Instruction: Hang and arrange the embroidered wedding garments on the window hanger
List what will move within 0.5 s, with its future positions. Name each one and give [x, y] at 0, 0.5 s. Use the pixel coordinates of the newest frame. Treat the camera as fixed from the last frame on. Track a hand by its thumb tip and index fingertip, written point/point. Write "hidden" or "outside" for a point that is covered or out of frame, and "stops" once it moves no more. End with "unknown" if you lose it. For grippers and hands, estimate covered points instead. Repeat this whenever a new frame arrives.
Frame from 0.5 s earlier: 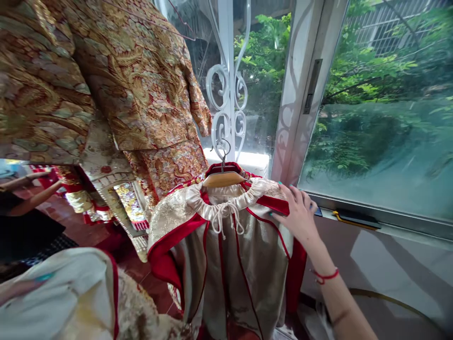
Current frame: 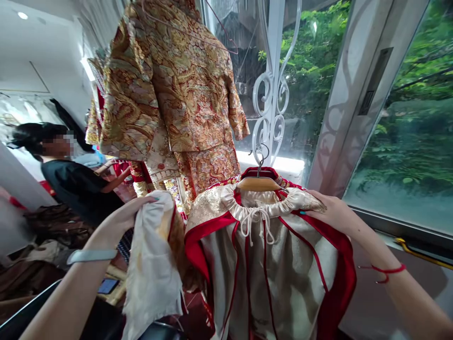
cream satin skirt with red trim: [265, 264] [280, 267]
gold sequined embroidered jacket: [156, 260] [180, 240]
left hand: [158, 196]/[162, 203] [205, 182]/[209, 180]
right hand: [304, 211]/[301, 193] [316, 208]/[300, 198]

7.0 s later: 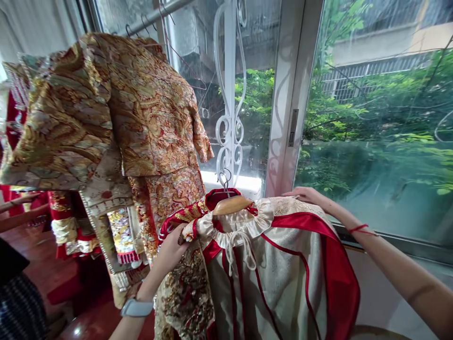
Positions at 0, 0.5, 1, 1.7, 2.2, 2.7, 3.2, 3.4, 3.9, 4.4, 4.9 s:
cream satin skirt with red trim: hidden [252, 283] [260, 284] [250, 287] [239, 297] [225, 277] [214, 262] [227, 276] [233, 277] stops
gold sequined embroidered jacket: [184, 288] [171, 271] [177, 251] [176, 245] [168, 245] [266, 249] [267, 242] [278, 236] [277, 242] [282, 250] [276, 246]
left hand: [190, 240]/[194, 228] [216, 244]/[216, 218] [276, 226]/[289, 217] [274, 233]/[283, 221] [271, 232]/[283, 221] unknown

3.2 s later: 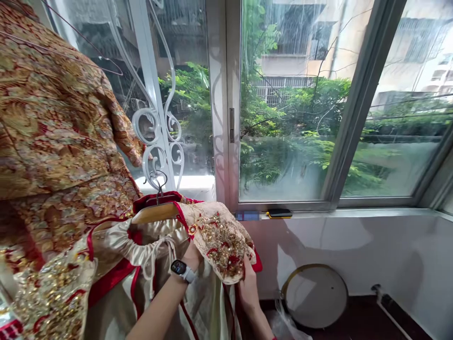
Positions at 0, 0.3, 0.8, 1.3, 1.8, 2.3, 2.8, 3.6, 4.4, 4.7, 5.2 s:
cream satin skirt with red trim: [152, 288] [166, 297] [172, 296] stops
gold sequined embroidered jacket: [216, 241] [227, 231] [223, 237] [228, 243] [222, 242] [218, 232] [210, 254] [203, 261] [202, 259] [193, 262] [132, 304]
left hand: [210, 237]/[218, 223] [208, 252]/[218, 242] [206, 214]/[209, 204] [210, 203]/[211, 201] [197, 213]/[206, 202] [187, 205]/[198, 202] [188, 204]/[197, 202] [194, 235]/[192, 220] [139, 274]/[122, 266] [62, 313]/[57, 298] [140, 301]/[140, 279]
right hand: [240, 271]/[242, 249] [265, 260]/[258, 245] [267, 266]/[260, 251] [232, 311]/[219, 286] [220, 297]/[218, 264] [238, 257]/[232, 238] [177, 283]/[183, 247] [232, 234]/[234, 222] [240, 269]/[244, 258] [212, 291]/[216, 273] unknown

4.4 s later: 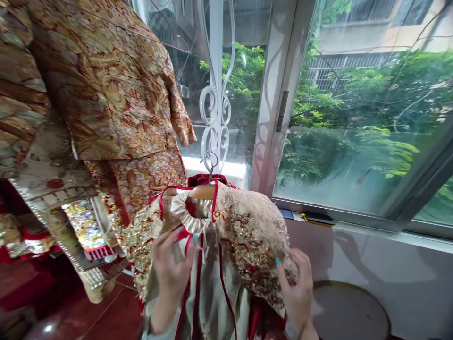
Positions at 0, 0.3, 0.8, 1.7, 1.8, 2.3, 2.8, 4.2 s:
gold sequined embroidered jacket: [241, 241] [231, 241] [188, 262] [207, 249] [203, 262] [208, 259] [212, 246] [211, 253]
left hand: [191, 238]/[180, 228] [137, 250]/[133, 238] [194, 262]/[194, 244] [183, 259]/[179, 233] [206, 247]/[197, 223] [201, 266]/[193, 243] [150, 314]/[151, 295] [213, 287]/[210, 265]
right hand: [280, 263]/[285, 253] [246, 272]/[250, 258] unknown

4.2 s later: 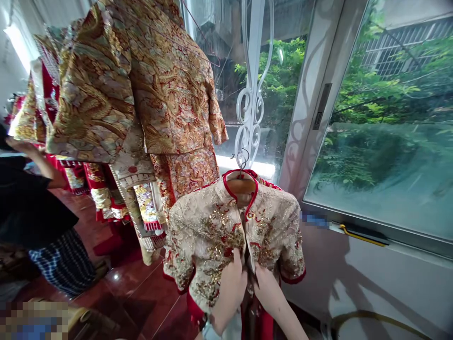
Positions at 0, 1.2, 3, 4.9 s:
left hand: [237, 270]/[236, 251] [158, 231]/[160, 226] [247, 299]/[250, 284] unknown
right hand: [256, 277]/[245, 268] [289, 212]/[287, 202] [260, 315]/[247, 304] unknown

